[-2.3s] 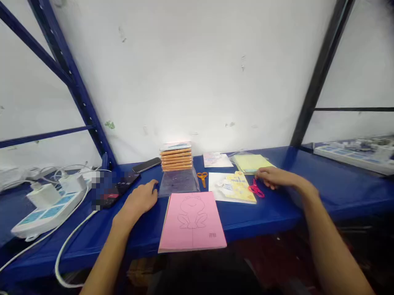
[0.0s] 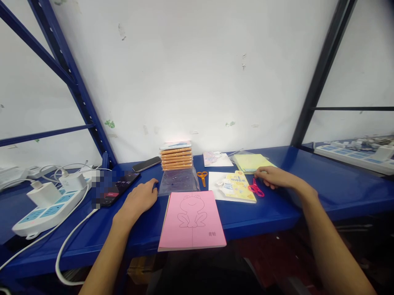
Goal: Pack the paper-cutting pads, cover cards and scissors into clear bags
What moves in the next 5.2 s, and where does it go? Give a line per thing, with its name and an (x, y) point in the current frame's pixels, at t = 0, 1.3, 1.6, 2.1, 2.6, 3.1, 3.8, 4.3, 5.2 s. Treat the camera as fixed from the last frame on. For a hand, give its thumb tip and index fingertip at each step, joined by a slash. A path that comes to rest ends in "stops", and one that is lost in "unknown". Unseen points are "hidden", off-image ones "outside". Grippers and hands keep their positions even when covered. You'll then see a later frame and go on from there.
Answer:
pink paper-cutting pad with frog outline: (192, 219) (192, 219) (192, 219) (192, 219) (192, 219) (192, 219) (192, 219) (192, 219) (188, 178)
yellow and white cover card: (234, 187) (234, 187) (234, 187) (234, 187) (234, 187) (234, 187) (234, 187) (234, 187) (235, 177)
left hand: (154, 188)/(157, 183) (163, 173)/(158, 169) (164, 173)/(159, 170) (161, 170)/(150, 166) (161, 171)/(153, 167) (161, 171)/(156, 172) (183, 177)/(179, 166) (192, 242)/(226, 212) (188, 179)/(193, 170)
right hand: (252, 174)/(258, 181) (258, 159)/(247, 159) (256, 160)/(252, 153) (256, 160)/(253, 152) (258, 159)/(252, 155) (255, 159)/(249, 160) (239, 174)/(236, 167) (230, 185)/(229, 171) (240, 157)/(248, 170)

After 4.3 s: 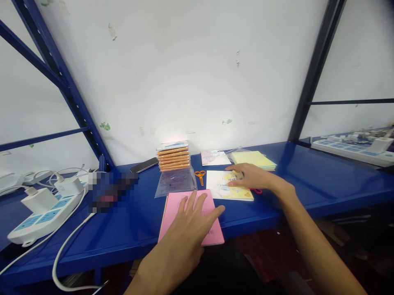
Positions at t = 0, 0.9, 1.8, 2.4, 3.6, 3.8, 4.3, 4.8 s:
pink paper-cutting pad with frog outline: (191, 216) (184, 178) (227, 211) (230, 218) (222, 207) (218, 202) (223, 182) (216, 189)
yellow and white cover card: (231, 185) (233, 175) (240, 193) (246, 207) (245, 206) (243, 210) (243, 194) (232, 196)
left hand: (190, 242)/(223, 211) (182, 180)/(188, 170) (239, 225)/(245, 209) (237, 231)/(248, 211) (236, 217)/(246, 217) (230, 212)/(241, 211) (251, 234)/(243, 205) (208, 183)/(199, 169)
right hand: (228, 183)/(226, 170) (236, 155)/(245, 168) (226, 168)/(241, 177) (217, 177)/(230, 186) (225, 158)/(235, 169) (216, 166)/(226, 173) (226, 154)/(237, 164) (213, 167)/(226, 171)

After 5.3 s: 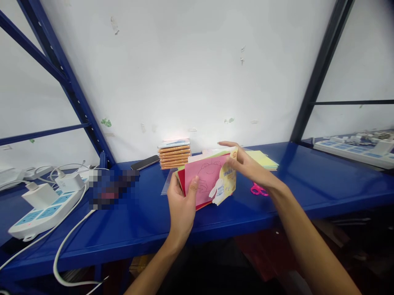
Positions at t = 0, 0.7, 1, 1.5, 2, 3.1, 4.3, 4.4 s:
pink paper-cutting pad with frog outline: (207, 179) (217, 183) (221, 183) (221, 187) (219, 186) (217, 186) (149, 155) (149, 154)
yellow and white cover card: (225, 183) (229, 186) (231, 185) (231, 190) (229, 189) (229, 189) (172, 152) (173, 151)
clear plastic bag: (167, 184) (167, 184) (167, 184) (167, 184) (167, 184) (167, 184) (196, 160) (200, 157)
left hand: (199, 175)/(190, 168) (217, 186)/(202, 172) (219, 187)/(211, 173) (226, 196)/(217, 181) (218, 183)/(213, 176) (225, 191)/(216, 180) (167, 161)/(152, 148) (167, 161)/(151, 148)
right hand: (225, 156)/(219, 144) (227, 186)/(219, 179) (225, 189)/(215, 178) (230, 193)/(215, 182) (227, 192)/(213, 181) (227, 156)/(221, 153) (216, 160)/(213, 153) (227, 157)/(219, 147)

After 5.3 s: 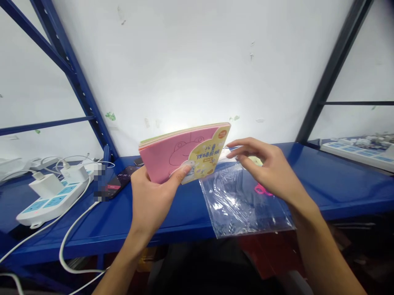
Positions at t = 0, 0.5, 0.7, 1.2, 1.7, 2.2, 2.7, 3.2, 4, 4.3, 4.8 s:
pink paper-cutting pad with frog outline: (185, 155) (190, 161) (186, 159) (193, 169) (184, 161) (183, 160) (191, 164) (202, 173) (201, 176) (201, 179) (198, 182)
yellow and white cover card: (204, 159) (208, 166) (206, 163) (209, 175) (203, 167) (201, 165) (209, 169) (218, 180) (216, 185) (215, 189) (212, 192)
clear plastic bag: (245, 199) (248, 203) (248, 207) (249, 207) (244, 206) (246, 213) (242, 218) (242, 206) (246, 206) (245, 205) (247, 209)
left hand: (189, 163)/(179, 156) (194, 169)/(186, 159) (192, 168)/(184, 157) (195, 177)/(192, 162) (188, 170)/(182, 158) (187, 167)/(179, 158) (194, 171)/(188, 160) (205, 178)/(198, 166) (202, 182)/(196, 174) (199, 188)/(197, 172) (200, 184)/(195, 173)
right hand: (240, 159)/(227, 148) (231, 159)/(227, 153) (230, 162)/(226, 155) (231, 160)/(226, 160) (233, 159)/(228, 159) (235, 161)/(225, 155) (226, 167)/(217, 159) (228, 164)/(219, 153) (237, 152)/(229, 148) (237, 147)/(228, 148) (237, 159)/(226, 150)

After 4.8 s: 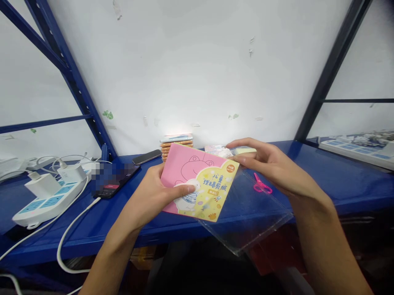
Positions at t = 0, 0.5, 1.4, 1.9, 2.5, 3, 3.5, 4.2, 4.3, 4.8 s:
pink paper-cutting pad with frog outline: (197, 181) (193, 180) (189, 185) (187, 184) (185, 181) (184, 180) (186, 183) (186, 185) stops
yellow and white cover card: (211, 191) (207, 190) (203, 194) (201, 193) (198, 189) (198, 190) (200, 193) (200, 194) (200, 194) (203, 195)
clear plastic bag: (246, 209) (242, 210) (241, 217) (239, 215) (235, 207) (241, 207) (240, 209) (240, 210) stops
left hand: (199, 183)/(194, 172) (190, 188)/(187, 170) (192, 187)/(188, 171) (185, 189)/(185, 168) (187, 185)/(182, 169) (183, 187)/(182, 167) (185, 188)/(185, 167) (187, 189)/(188, 169) stops
right hand: (236, 158)/(225, 149) (236, 174)/(223, 152) (231, 165)/(220, 154) (229, 163)/(217, 155) (226, 160)/(217, 153) (227, 161)/(227, 154) (226, 158)/(227, 157) (224, 160)/(228, 161) (224, 161)/(227, 161) (227, 164)/(225, 159)

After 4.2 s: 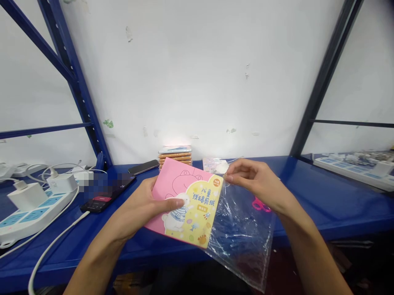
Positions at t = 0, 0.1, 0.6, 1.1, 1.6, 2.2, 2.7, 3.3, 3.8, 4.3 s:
pink paper-cutting pad with frog outline: (184, 202) (184, 201) (187, 202) (187, 205) (187, 205) (187, 204) (188, 205) (192, 207) (197, 205) (206, 212)
yellow and white cover card: (198, 212) (198, 212) (201, 214) (201, 216) (201, 216) (200, 215) (201, 217) (205, 219) (210, 216) (218, 224)
clear plastic bag: (240, 232) (239, 232) (240, 235) (241, 239) (242, 239) (243, 234) (245, 237) (247, 238) (250, 238) (246, 231)
left hand: (184, 206)/(186, 184) (184, 206)/(187, 184) (186, 208)/(189, 184) (185, 210)/(186, 188) (185, 212)/(185, 191) (181, 210)/(182, 190) (183, 213)/(185, 191) (188, 215)/(189, 193) (196, 209)/(195, 187) (207, 214)/(205, 196)
right hand: (223, 177)/(227, 177) (223, 178)/(226, 177) (226, 181)/(224, 175) (230, 189)/(226, 178) (229, 187)/(226, 183) (228, 190)/(225, 182) (227, 191)/(224, 183) (227, 200)/(220, 187) (230, 191)/(225, 178) (227, 194)/(219, 178)

